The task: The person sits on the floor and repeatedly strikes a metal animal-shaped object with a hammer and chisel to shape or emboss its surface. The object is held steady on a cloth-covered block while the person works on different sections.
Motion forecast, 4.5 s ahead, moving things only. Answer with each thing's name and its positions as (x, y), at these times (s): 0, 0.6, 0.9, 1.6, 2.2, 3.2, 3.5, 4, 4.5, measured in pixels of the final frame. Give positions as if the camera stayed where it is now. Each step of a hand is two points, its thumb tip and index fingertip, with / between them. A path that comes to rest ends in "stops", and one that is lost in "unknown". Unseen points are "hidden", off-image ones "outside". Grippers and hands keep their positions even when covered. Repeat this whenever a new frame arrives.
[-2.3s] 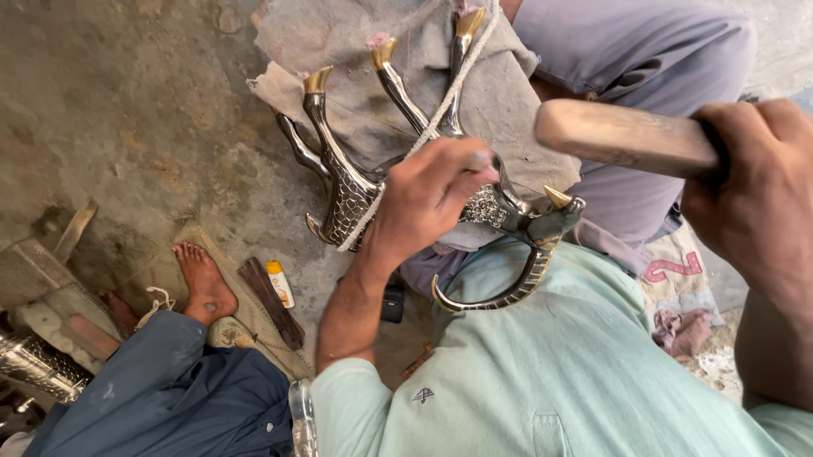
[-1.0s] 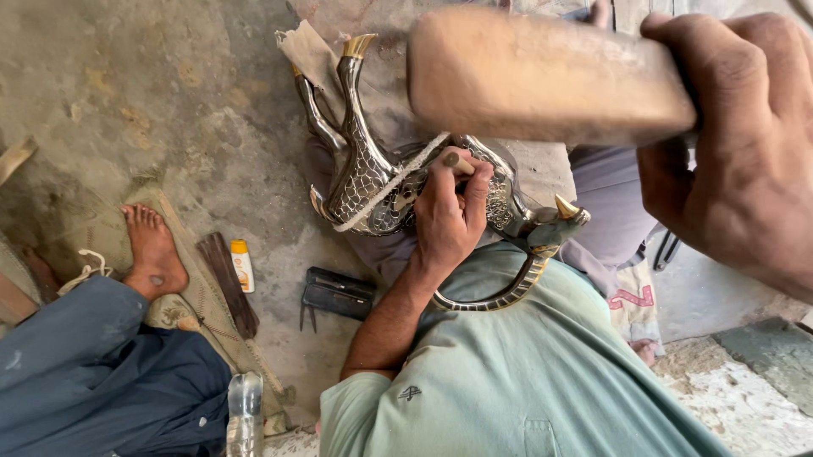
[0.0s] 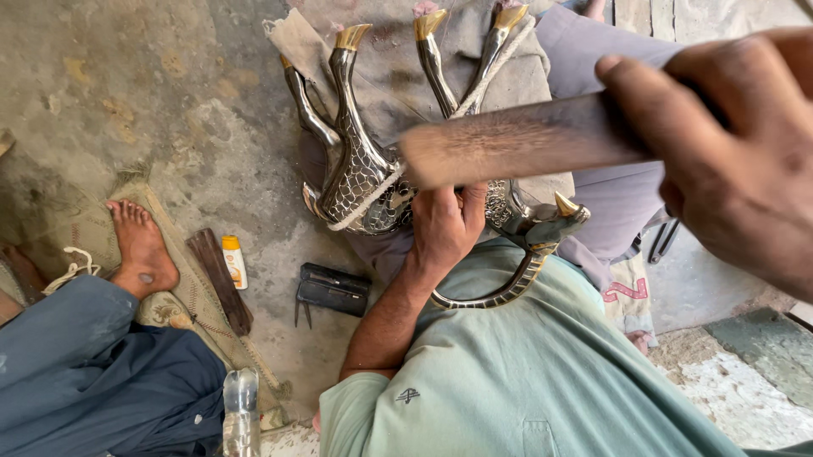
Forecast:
flat wooden mallet: (572, 133) (563, 126) (568, 145) (578, 125) (657, 92) (627, 13) (663, 9) (656, 3) (546, 89)
small metal chisel: hidden hidden hidden hidden (432, 176) (453, 164) stops
left hand: (484, 173)/(466, 150) (482, 173)/(465, 162) (483, 177)/(470, 156) (477, 180)/(467, 158) (465, 176)/(445, 164) (480, 167)/(459, 154) stops
right hand: (674, 143)/(610, 61) (668, 140)/(630, 69) (669, 150)/(630, 79) (674, 123)/(622, 56) (674, 109)/(660, 45) (591, 59)/(567, 34) (616, 54)/(579, 32) (625, 39)/(583, 7) (590, 38)/(559, 10)

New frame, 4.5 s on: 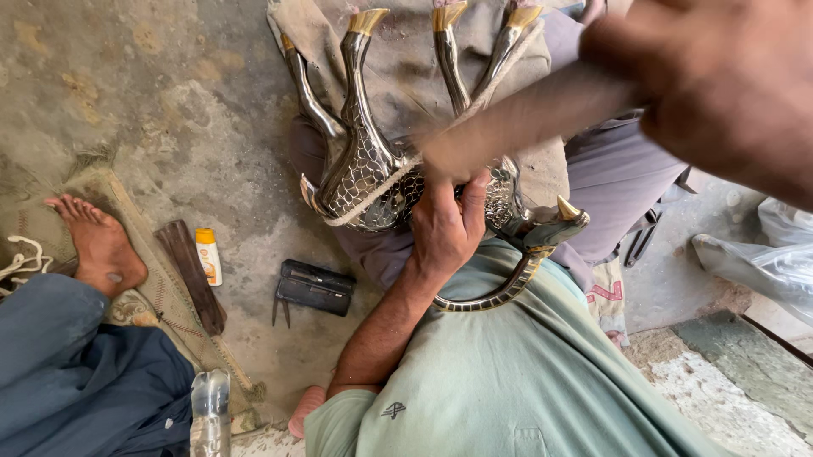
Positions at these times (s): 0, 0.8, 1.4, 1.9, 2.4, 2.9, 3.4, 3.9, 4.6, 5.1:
flat wooden mallet: (565, 102) (659, 29) (563, 106) (581, 126) (627, 172) (702, 201) (726, 147) (781, 82) (742, 72) (637, 121)
small metal chisel: (458, 171) (459, 172) hidden hidden (403, 200) (388, 206) (476, 143) (497, 138) (499, 133) (500, 141)
left hand: (484, 176)/(463, 158) (484, 179)/(463, 158) (486, 179)/(468, 159) (480, 184)/(470, 164) (434, 199)/(413, 183) (423, 209)/(391, 182) (493, 168)/(480, 121) (502, 165)/(496, 119) (501, 160)/(499, 115) (500, 161)/(504, 119)
right hand: (613, 55)/(589, 24) (630, 77)/(598, 36) (638, 86)/(619, 56) (648, 122)/(637, 78) (697, 159)/(700, 114) (654, 223)/(692, 211) (672, 201)/(753, 135) (707, 156)/(781, 66) (702, 149)/(738, 63) (724, 133)/(725, 55)

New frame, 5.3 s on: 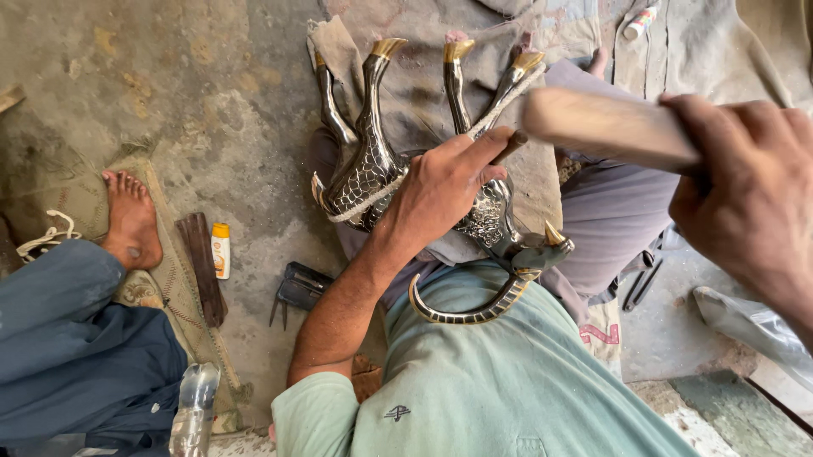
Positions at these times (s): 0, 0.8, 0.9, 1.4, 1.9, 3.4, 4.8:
flat wooden mallet: (635, 133) (668, 91) (654, 81) (609, 79) (599, 89) (562, 120) (549, 135)
small metal chisel: (508, 149) (462, 150) (467, 153) (473, 153) (477, 149) (467, 173) hidden
left hand: (504, 171)/(513, 126) (487, 165)/(469, 141) (489, 172)/(471, 147) (491, 169)/(472, 150) (493, 167)/(477, 142) (490, 178)/(474, 177) (490, 184)/(476, 178)
right hand: (699, 152)/(697, 88) (702, 145)/(715, 72) (702, 134)/(707, 53) (664, 147)/(597, 82) (665, 120)/(624, 71) (655, 120)/(608, 54) (648, 132)/(609, 81)

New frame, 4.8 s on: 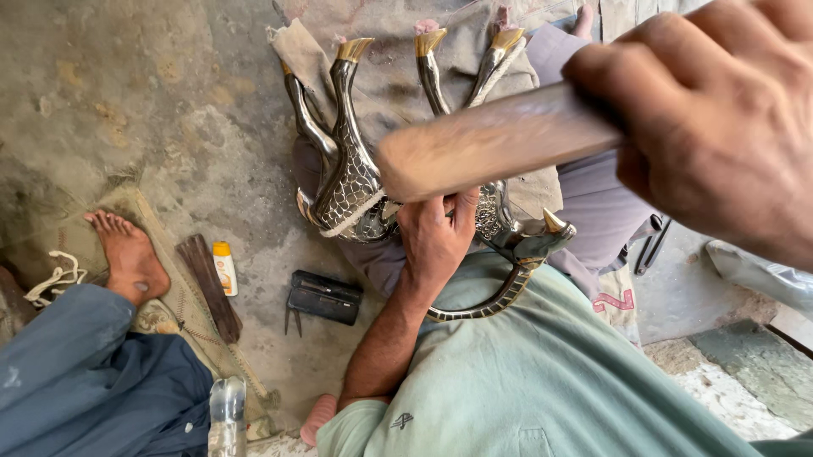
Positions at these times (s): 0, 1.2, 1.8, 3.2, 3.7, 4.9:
flat wooden mallet: (533, 133) (548, 149) (550, 155) (614, 220) (748, 175) (635, 172)
small metal chisel: hidden hidden hidden (457, 154) (555, 155) (542, 168)
left hand: (479, 180)/(465, 174) (477, 183)/(465, 184) (481, 180)/(464, 163) (488, 166)/(468, 144) (539, 181)/(564, 136) (535, 187)/(555, 149)
right hand: (640, 123)/(593, 72) (645, 132)/(605, 87) (646, 139)/(618, 97) (688, 202)/(683, 149) (669, 222)/(732, 212) (627, 193)/(662, 170)

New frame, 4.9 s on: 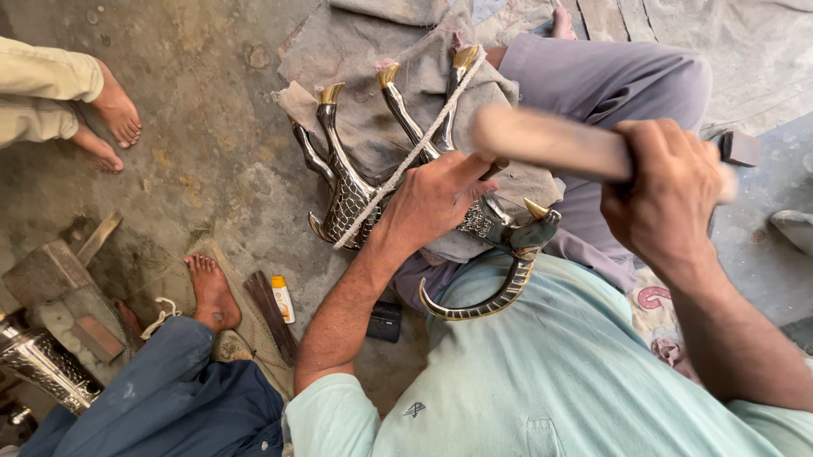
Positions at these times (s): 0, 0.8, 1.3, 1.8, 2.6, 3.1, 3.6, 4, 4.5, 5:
flat wooden mallet: (597, 152) (596, 143) (631, 140) (632, 142) (646, 109) (466, 85) (427, 109) (437, 86) (442, 105) (430, 102)
small metal chisel: (494, 169) (503, 175) (498, 170) (500, 175) (382, 178) (390, 176) (392, 174) (393, 171) (402, 175) (395, 171)
left hand: (495, 187)/(499, 149) (499, 196)/(505, 159) (501, 192)/(497, 159) (490, 189)/(504, 159) (408, 183)/(386, 168) (412, 179)/(393, 169) (412, 178)/(392, 164) (414, 175)/(399, 169) (418, 175)/(405, 177) (414, 176)/(402, 169)
right hand: (597, 174)/(621, 145) (616, 171)/(626, 128) (627, 169)/(633, 136) (630, 181)/(649, 148) (615, 178)/(649, 128) (550, 89)/(504, 46) (500, 86)/(429, 65) (522, 83)/(464, 56) (514, 72)/(472, 45) (514, 79)/(462, 62)

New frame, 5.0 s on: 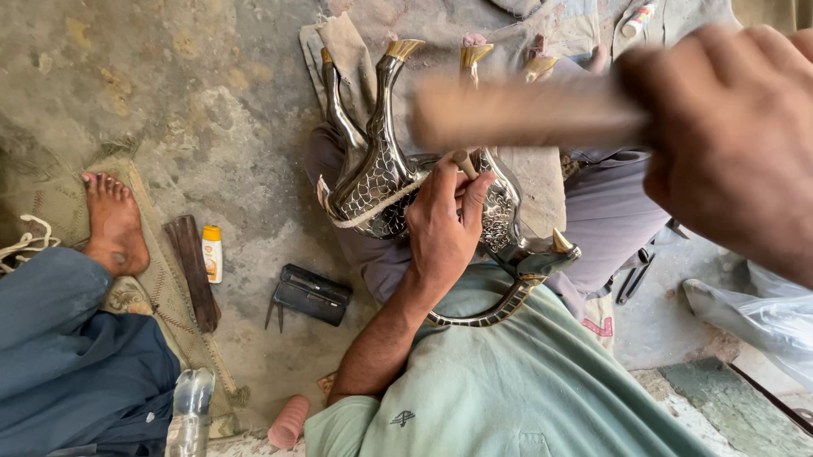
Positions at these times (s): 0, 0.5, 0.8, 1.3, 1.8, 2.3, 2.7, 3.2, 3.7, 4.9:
flat wooden mallet: (565, 112) (649, 62) (609, 76) (596, 116) (616, 88) (556, 137) (494, 195) (521, 168) (505, 160) (470, 210)
small metal chisel: (466, 165) (479, 167) (479, 166) (483, 177) (483, 163) (458, 191) hidden hidden hidden hidden
left hand: (490, 178)/(472, 165) (500, 182)/(479, 159) (500, 182)/(481, 161) (500, 188)/(481, 157) (499, 182)/(480, 160) (481, 193)/(467, 189) (478, 195)/(463, 198) (475, 194)/(463, 195) (478, 193)/(468, 197) (480, 205)/(468, 207)
right hand: (674, 125)/(638, 87) (656, 123)/(645, 63) (672, 93)/(635, 56) (689, 120)/(650, 83) (695, 123)/(666, 94) (667, 132)/(612, 78) (581, 143)/(551, 109) (564, 150)/(541, 116) (586, 158)/(562, 107) (557, 193)/(528, 137)

